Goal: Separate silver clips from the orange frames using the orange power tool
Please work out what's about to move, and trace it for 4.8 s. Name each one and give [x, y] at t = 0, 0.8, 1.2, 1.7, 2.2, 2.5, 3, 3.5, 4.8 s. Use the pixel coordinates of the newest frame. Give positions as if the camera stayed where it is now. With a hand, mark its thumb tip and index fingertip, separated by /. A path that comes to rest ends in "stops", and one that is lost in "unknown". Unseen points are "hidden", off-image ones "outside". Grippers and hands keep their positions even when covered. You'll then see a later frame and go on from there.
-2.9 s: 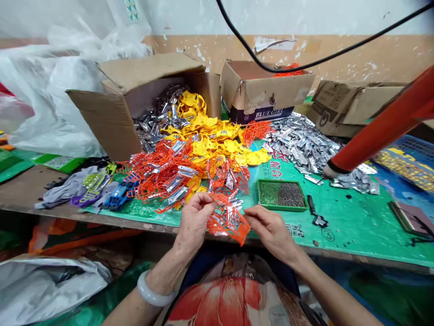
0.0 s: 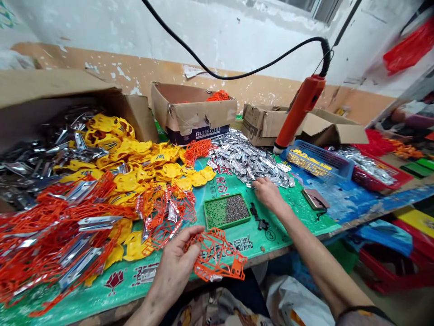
orange plastic frame: [216, 254] [221, 260] [217, 261] [219, 264] [220, 274] [220, 277] [221, 271] [218, 269] [218, 281]
silver clip: hidden [222, 229] [214, 239] [214, 239] [214, 247] [214, 250] [216, 248] [214, 245] [216, 253]
left hand: [202, 242]/[205, 229] [209, 241]/[205, 232] [203, 240]/[202, 238] [204, 241]/[205, 240] [201, 255]/[209, 252] [210, 259]/[218, 259] [209, 254]/[216, 246] [210, 252]/[215, 250] [208, 257]/[213, 265]
right hand: [253, 187]/[254, 183] [227, 228]/[230, 224] [225, 240]/[222, 235] [224, 255]/[222, 242] [222, 257]/[225, 250] [223, 259]/[226, 253] [224, 255]/[224, 252] [221, 250]/[222, 251] [219, 262]/[221, 262]

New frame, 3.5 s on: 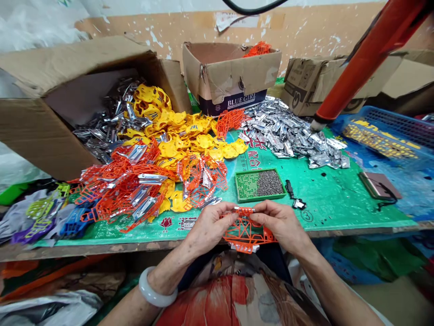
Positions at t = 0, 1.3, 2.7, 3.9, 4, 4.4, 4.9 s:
orange plastic frame: [248, 231] [247, 240] [238, 214] [250, 241] [249, 241] [246, 224] [243, 220]
silver clip: [243, 210] [246, 218] [238, 212] [249, 221] [249, 221] [249, 219] [244, 215]
left hand: [240, 216]/[244, 215] [238, 220]/[242, 227] [245, 216]/[248, 227] [252, 228]/[253, 240] [254, 230]/[257, 237] [257, 228]/[259, 240] [248, 217]/[250, 233]
right hand: [251, 216]/[252, 217] [248, 225]/[250, 226] [248, 244]/[242, 224] [249, 221]/[256, 227] [249, 220]/[259, 227] [255, 219]/[260, 229] [324, 162]/[354, 134]

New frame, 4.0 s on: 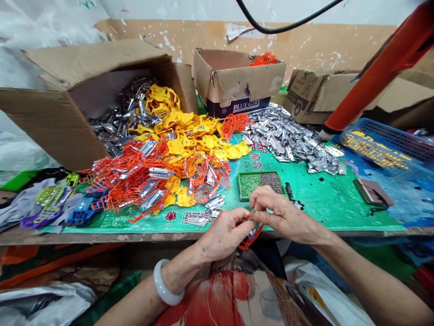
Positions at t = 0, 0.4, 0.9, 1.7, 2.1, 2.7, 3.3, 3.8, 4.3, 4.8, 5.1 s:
orange plastic frame: [252, 233] [249, 218] [247, 214] [240, 204] [241, 211] [243, 212] [245, 211] [243, 217] stops
orange power screwdriver: [380, 70] [380, 70] [380, 70] [315, 94] [288, 125] [285, 127] [288, 124] [311, 130] [307, 133] stops
silver clip: [252, 216] [252, 213] [247, 210] [240, 203] [243, 203] [245, 204] [248, 204] stops
left hand: [256, 224]/[259, 231] [259, 221]/[260, 232] [251, 211]/[252, 227] [245, 205]/[239, 220] [248, 205]/[244, 215] [250, 206]/[247, 215] [253, 207]/[250, 216] stops
right hand: [252, 214]/[262, 220] [257, 213]/[262, 222] [323, 163]/[350, 140] [282, 126]/[288, 104] [263, 141]/[274, 123] [260, 142]/[270, 129] [264, 140]/[271, 128] [286, 155]/[293, 123] [279, 161]/[286, 130] [280, 163]/[286, 132] [280, 165]/[284, 132]

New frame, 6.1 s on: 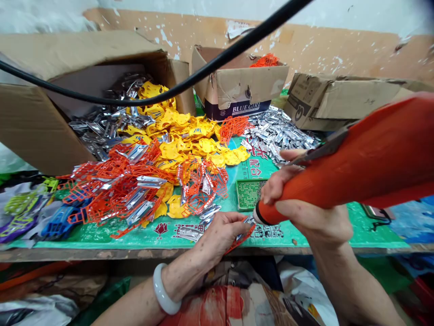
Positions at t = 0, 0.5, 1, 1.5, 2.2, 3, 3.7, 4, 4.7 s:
orange plastic frame: [241, 236] [244, 230] [245, 229] [246, 224] [246, 222] [249, 219] [255, 220] stops
orange power screwdriver: [326, 152] [317, 143] [304, 145] [300, 145] [333, 179] [322, 197] [331, 198] [339, 194] [340, 193]
silver clip: [248, 221] [248, 219] [246, 221] [244, 223] [246, 218] [248, 218] [256, 222] stops
left hand: [251, 226]/[251, 234] [253, 226]/[252, 236] [252, 227]/[246, 213] [250, 234]/[253, 226] [250, 228]/[246, 219] [254, 227]/[251, 229] [256, 235]/[251, 239] [259, 239]/[255, 233] [260, 238]/[256, 235]

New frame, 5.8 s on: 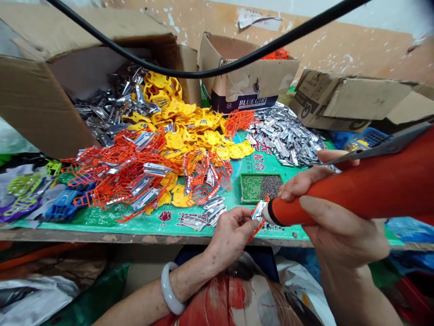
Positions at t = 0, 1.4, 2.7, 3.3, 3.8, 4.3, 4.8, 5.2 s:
orange plastic frame: [258, 220] [220, 197] [219, 176] stops
silver clip: [258, 211] [214, 187] hidden hidden hidden hidden hidden hidden
orange plastic frame: hidden hidden hidden [235, 119] [237, 181] [252, 203] stops
silver clip: hidden hidden [253, 136] [253, 145] [258, 189] [271, 192] [271, 196] [266, 195]
left hand: [264, 222]/[262, 221] [214, 186]/[214, 187] [232, 140]/[226, 142] [239, 113]/[233, 107] [245, 182]/[237, 165] [248, 198]/[247, 193] [251, 199]/[253, 196] [250, 200]/[252, 197]

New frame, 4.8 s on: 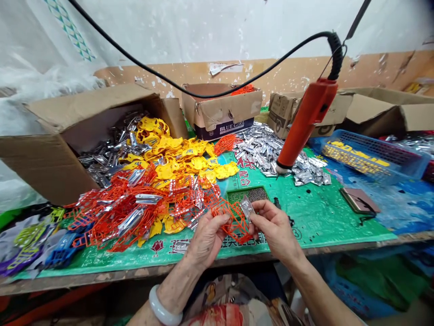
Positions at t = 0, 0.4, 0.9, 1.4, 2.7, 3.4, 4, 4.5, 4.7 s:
orange plastic frame: [231, 221] [230, 221] [220, 220] [223, 222] [240, 212] [242, 214] [245, 223] stops
silver clip: [248, 209] [243, 209] [234, 216] [236, 222] [241, 230] [249, 240] [247, 240] [249, 244] [248, 245]
left hand: [230, 215]/[231, 212] [229, 217]/[230, 213] [224, 226]/[225, 214] [224, 229]/[224, 224] [230, 235]/[241, 205] [233, 246]/[259, 226] [235, 244]/[257, 231] [232, 254]/[261, 235] [230, 255]/[258, 235]
right hand: [248, 213]/[249, 211] [250, 218]/[244, 213] [245, 229]/[235, 223] [240, 230]/[240, 216] [251, 235]/[245, 230] [260, 245]/[251, 245] [262, 249]/[254, 246] stops

